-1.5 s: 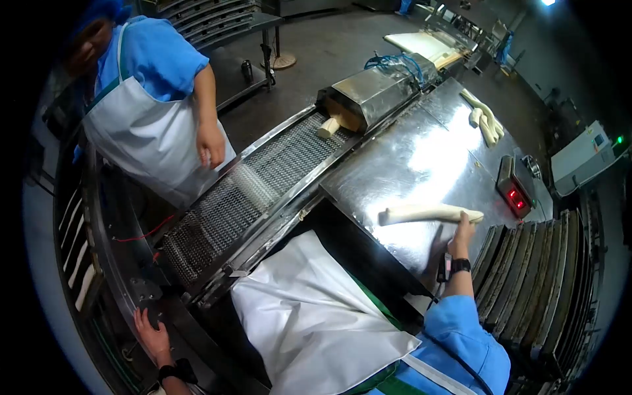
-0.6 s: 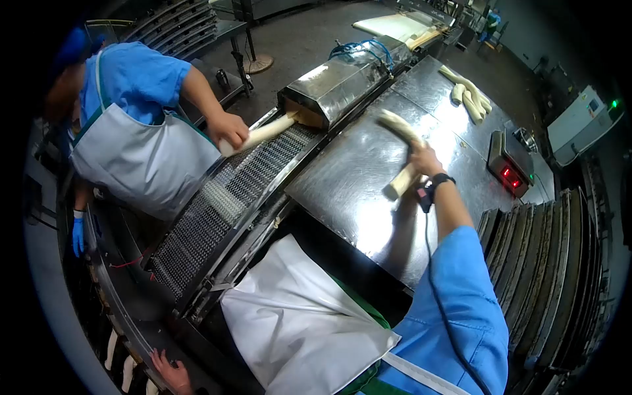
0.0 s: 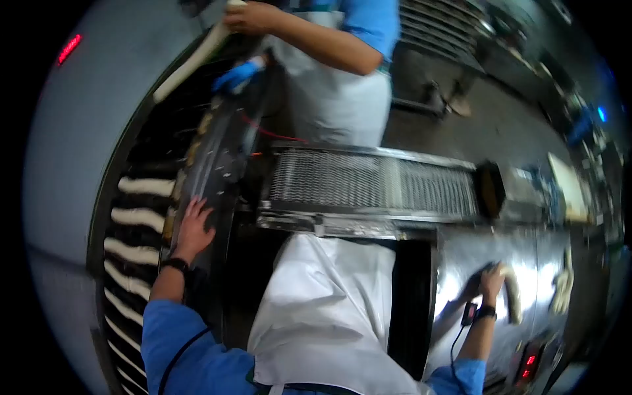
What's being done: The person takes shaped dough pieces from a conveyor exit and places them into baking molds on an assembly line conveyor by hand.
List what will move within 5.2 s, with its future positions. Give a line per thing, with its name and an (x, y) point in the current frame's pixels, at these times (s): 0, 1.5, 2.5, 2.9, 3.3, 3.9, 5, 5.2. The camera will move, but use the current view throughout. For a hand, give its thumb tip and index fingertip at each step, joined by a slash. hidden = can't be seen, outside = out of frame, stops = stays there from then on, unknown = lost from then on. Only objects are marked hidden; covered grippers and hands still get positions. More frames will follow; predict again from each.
long pale dough log: (510, 284) (148, 121) (160, 113) stops
long pale dough log: hidden hidden hidden hidden (403, 123) (400, 122) (152, 44) (201, 93)
left hand: (209, 229)/(209, 210) (182, 146)/(186, 132) (174, 123)/(168, 114) (180, 124)/(180, 118) (179, 120)/(179, 111) (176, 122)/(176, 112) (180, 116)/(180, 109) (181, 115)/(182, 108)
right hand: (485, 271)/(500, 259) (306, 149)/(305, 134) (396, 167)/(414, 162) (397, 168)/(415, 161) unknown

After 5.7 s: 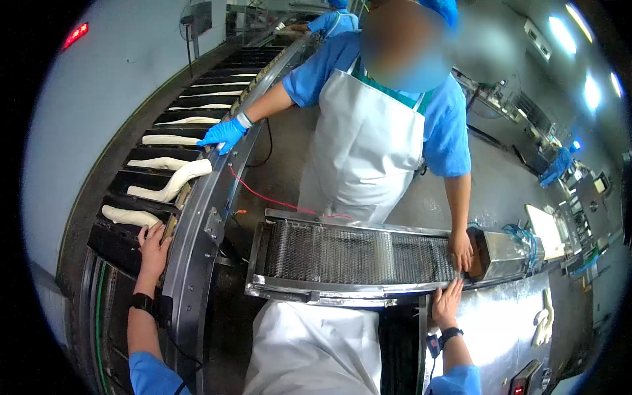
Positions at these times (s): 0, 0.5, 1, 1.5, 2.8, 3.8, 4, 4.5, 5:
long pale dough log: hidden (468, 251) (468, 251) (85, 334) (99, 380) (99, 380) (99, 380) hidden hidden
long pale dough log: hidden hidden hidden hidden (472, 299) (459, 270) (456, 269) (450, 261) (478, 356)
left hand: (166, 241)/(162, 228) (173, 242)/(171, 227) (94, 288)/(111, 283) (92, 270)/(103, 261) (179, 281)/(160, 255) (204, 306)/(201, 286) (200, 304)/(198, 286) (184, 282)/(188, 266) (179, 279)/(182, 263)
right hand: (439, 288)/(457, 279) (445, 293)/(466, 281) (446, 302)/(467, 287) unknown

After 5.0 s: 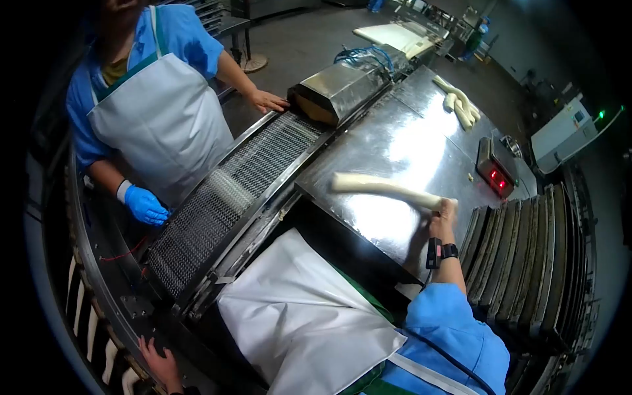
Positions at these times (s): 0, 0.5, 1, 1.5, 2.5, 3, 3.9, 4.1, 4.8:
long pale dough log: (390, 189) (413, 167) (350, 166) (131, 164) (71, 289) (94, 324) (101, 345) (92, 333) (88, 314)
long pale dough log: hidden hidden hidden hidden (227, 109) (227, 109) (239, 114) (240, 116) (65, 206)
left hand: (162, 352)/(151, 341) (165, 351)/(153, 340) (159, 342)/(149, 333) (140, 314)/(132, 303) (100, 262)/(93, 253) (94, 303)/(97, 322) (114, 311)/(109, 329) (106, 299)/(99, 315) (98, 285)/(105, 301)
right hand: (443, 199)/(445, 199) (402, 170)/(421, 154) (368, 195)/(372, 187) (89, 179)/(103, 204) (197, 174)/(195, 173) (213, 191)/(211, 191) (235, 147)/(227, 139) (239, 143)/(229, 134) (47, 175)/(49, 157)

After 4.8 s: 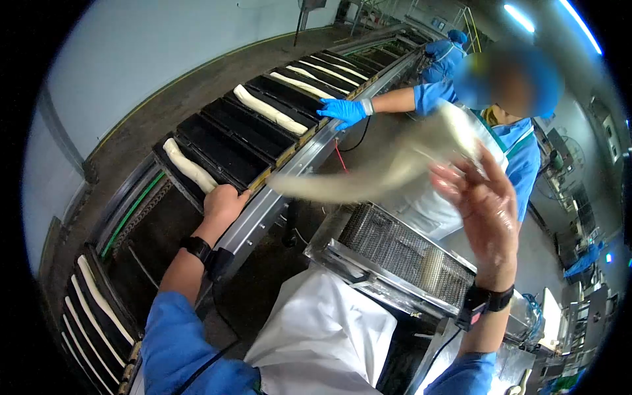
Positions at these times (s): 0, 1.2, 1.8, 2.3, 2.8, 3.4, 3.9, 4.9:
long pale dough log: (385, 173) (249, 148) (249, 148) (249, 148) (249, 148) (194, 187) (158, 200) (141, 186)
long pale dough log: hidden hidden hidden hidden hidden (488, 308) (477, 304) (165, 177)
left hand: (249, 192)/(232, 202) (253, 183)/(231, 190) (254, 175)/(231, 181) (262, 172)/(241, 181) (244, 193)/(226, 203) (218, 194)/(204, 178) (162, 195)/(149, 188) (178, 184)/(166, 167)
right hand: (478, 188)/(468, 139) (463, 322)/(478, 325) (470, 311)/(484, 310) (472, 311)/(486, 305) (475, 306)/(487, 293) (474, 312)/(477, 306) (470, 303)/(477, 289) (408, 267)/(409, 242)

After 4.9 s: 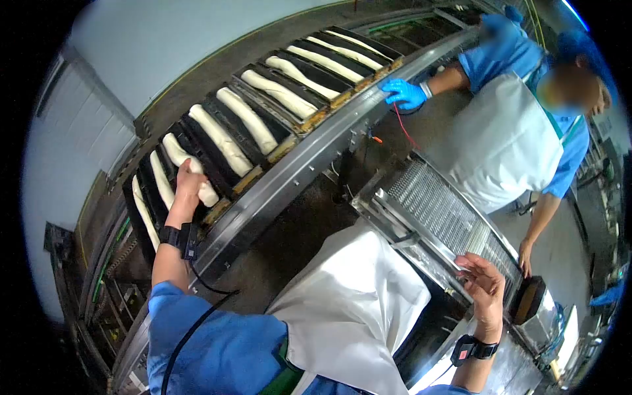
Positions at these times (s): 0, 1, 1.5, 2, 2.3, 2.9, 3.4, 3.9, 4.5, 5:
long pale dough log: hidden (531, 294) (531, 294) (531, 294) (525, 279) (492, 344) (477, 386) (488, 352) (485, 371) (485, 371)
left hand: (204, 178)/(190, 159) (344, 141)/(361, 127) (369, 150)/(375, 133) (364, 146)/(367, 129) (344, 138)/(352, 126) (346, 138)/(354, 127) (366, 149)/(372, 133) (367, 149)/(374, 133) (353, 142)/(362, 130) (354, 143)/(360, 132)
right hand: (466, 285)/(470, 255) (480, 322)/(495, 333) (490, 300)/(503, 316) (492, 278)/(508, 275) (482, 253)/(487, 249) (470, 390)/(470, 389) (474, 378)/(485, 384) (472, 357)/(487, 348) (481, 320)/(494, 309) (474, 285)/(487, 272)

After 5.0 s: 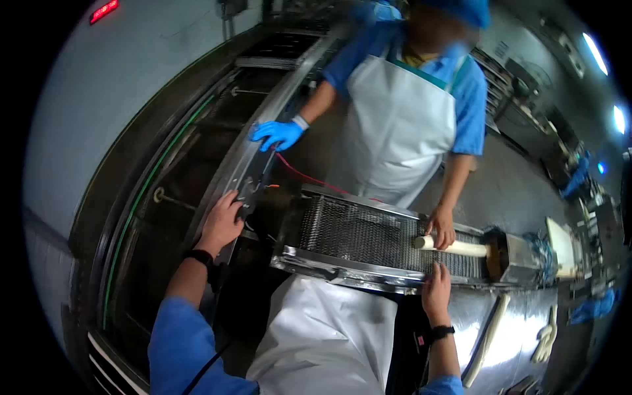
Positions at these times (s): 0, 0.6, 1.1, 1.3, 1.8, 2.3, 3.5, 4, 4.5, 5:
long pale dough log: (487, 339) (487, 339) (487, 339) (487, 339) (487, 339) (487, 339) (478, 326) (445, 286) (135, 204) (139, 187)
long pale dough log: hidden (484, 261) (484, 261) (484, 261) (472, 258) (466, 262) (488, 328) (470, 262) (176, 162) (176, 162)
left hand: (237, 219)/(238, 204) (234, 218)/(236, 203) (234, 223)/(237, 205) (231, 221)/(234, 204) (228, 221)/(231, 205) (236, 220)/(237, 205) (206, 216)/(209, 196) (191, 216)/(172, 196) (200, 240)/(162, 220) (189, 167)/(166, 171)
right hand: (429, 282)/(436, 265) (450, 275)/(468, 272) (453, 272)/(472, 269) (454, 272)/(473, 268) (454, 262)/(461, 248) (443, 271)/(451, 258) (456, 360)/(471, 351) (488, 296)/(464, 272) (416, 368)/(366, 286) (428, 335)/(423, 316)

